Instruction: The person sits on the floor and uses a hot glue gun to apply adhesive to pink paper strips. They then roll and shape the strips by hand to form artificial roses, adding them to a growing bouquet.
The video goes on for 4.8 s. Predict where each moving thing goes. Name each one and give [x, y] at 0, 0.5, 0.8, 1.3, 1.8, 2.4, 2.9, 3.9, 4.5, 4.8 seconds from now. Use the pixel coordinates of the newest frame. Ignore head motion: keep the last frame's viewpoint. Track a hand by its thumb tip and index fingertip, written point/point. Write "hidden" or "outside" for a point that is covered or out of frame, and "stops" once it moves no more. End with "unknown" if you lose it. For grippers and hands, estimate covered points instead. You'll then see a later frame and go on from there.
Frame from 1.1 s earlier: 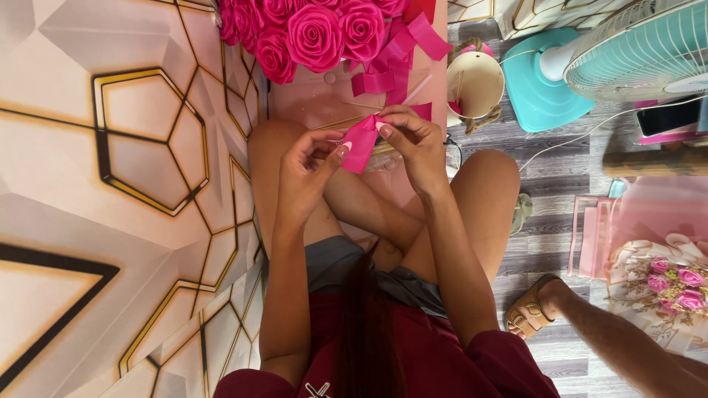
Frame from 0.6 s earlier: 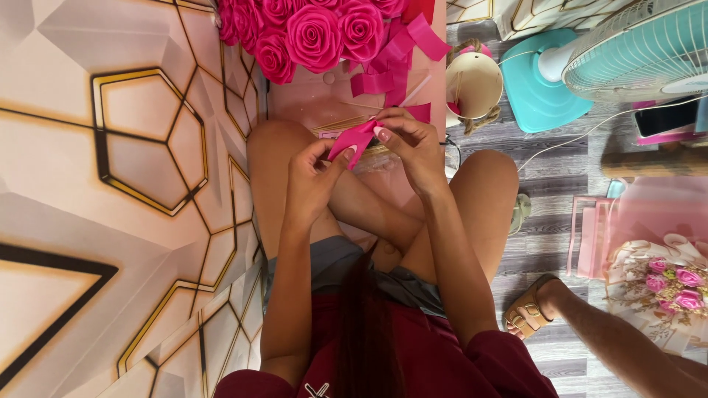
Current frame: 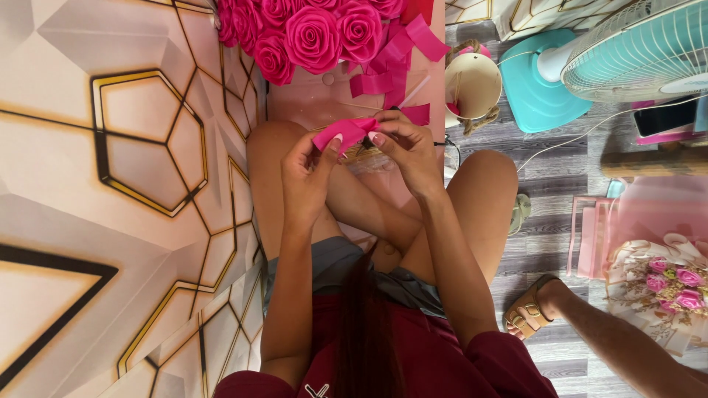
pink ribbon petal: [344, 134] [339, 131] [351, 139] [351, 132] [313, 122] [320, 127] [343, 144] stops
black hot glue gun: hidden [388, 121] [388, 121] [388, 121] [386, 126] [392, 118] [399, 101] stops
left hand: [340, 140]/[342, 140] [333, 140]/[335, 143] [346, 148]/[347, 151] [341, 141]/[344, 147] [302, 131]/[306, 130] [308, 136]/[309, 131] [334, 141]/[334, 136] stops
right hand: [372, 138]/[370, 135] [411, 117]/[402, 129] [370, 151]/[374, 146] [365, 145]/[369, 146] [391, 138]/[403, 124] [394, 135]/[416, 120] [391, 120]/[414, 106] stops

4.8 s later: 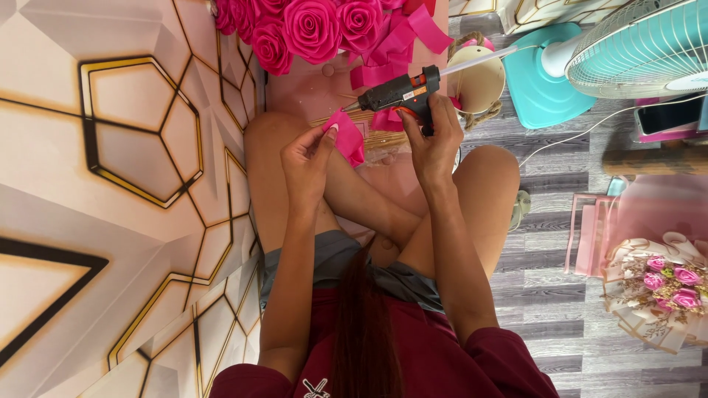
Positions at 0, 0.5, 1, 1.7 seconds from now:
black hot glue gun: [403, 92] [401, 91] [392, 100] [388, 114]
right hand: [396, 108]/[420, 96] [397, 107]/[422, 96] [389, 118]/[413, 102] [367, 135]/[367, 127]

